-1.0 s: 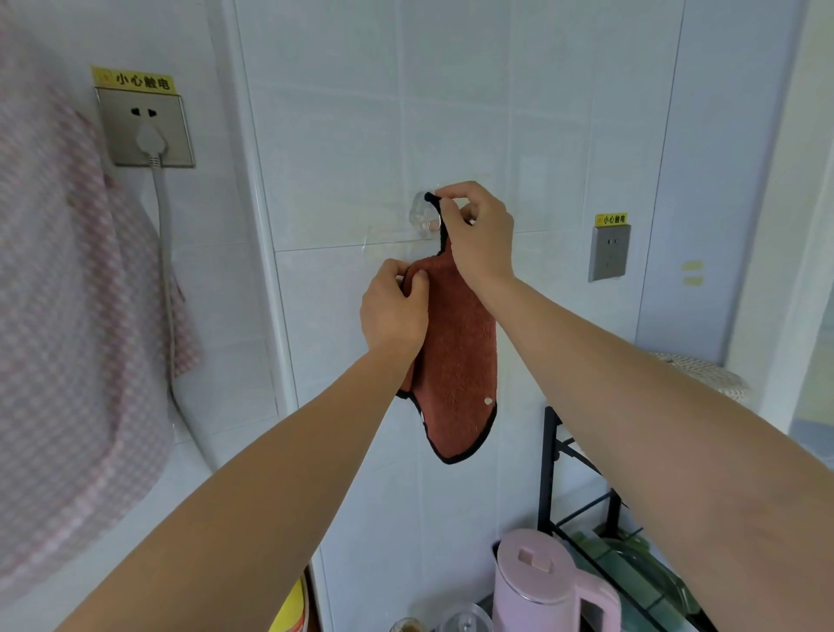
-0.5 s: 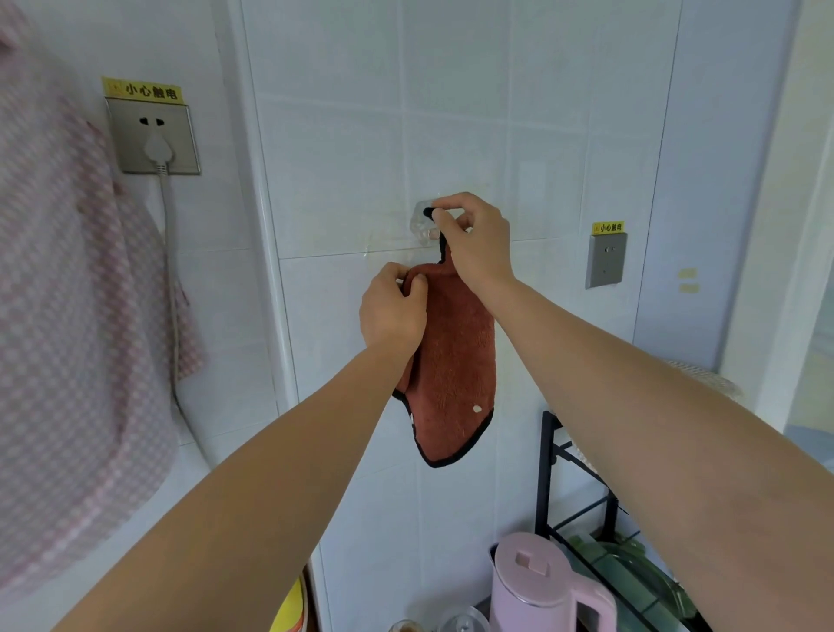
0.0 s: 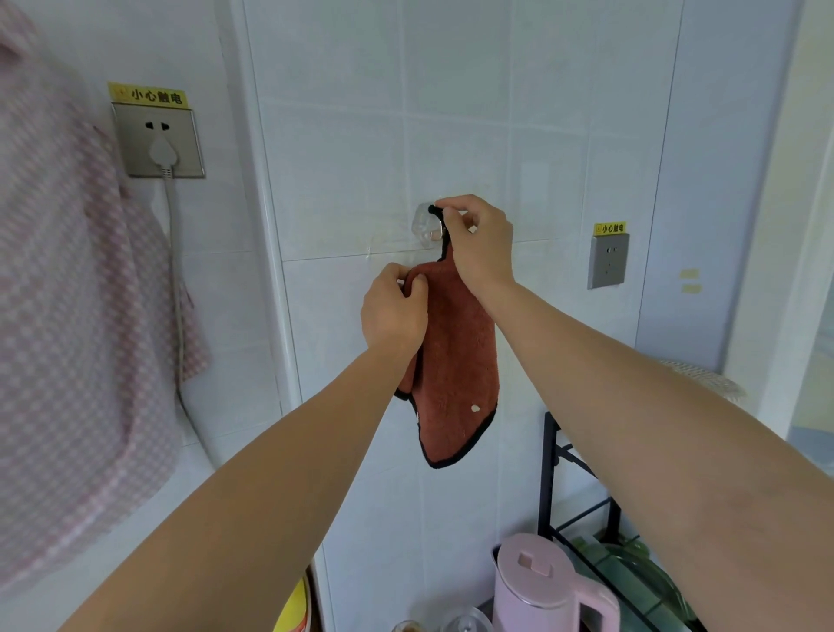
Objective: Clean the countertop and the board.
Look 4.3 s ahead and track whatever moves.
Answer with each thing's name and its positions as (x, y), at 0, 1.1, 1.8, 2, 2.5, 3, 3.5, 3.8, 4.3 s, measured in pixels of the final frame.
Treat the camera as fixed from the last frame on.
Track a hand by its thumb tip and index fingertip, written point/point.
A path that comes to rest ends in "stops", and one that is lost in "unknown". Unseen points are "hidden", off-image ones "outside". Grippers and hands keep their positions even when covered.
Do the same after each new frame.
red-brown cloth with black trim: (452, 349) (454, 376) hidden hidden hidden hidden hidden hidden hidden
left hand: (417, 272)/(418, 278) (422, 479)/(415, 461) outside outside outside outside outside outside outside
right hand: (451, 210)/(435, 207) (513, 491)/(501, 468) outside outside outside outside unknown

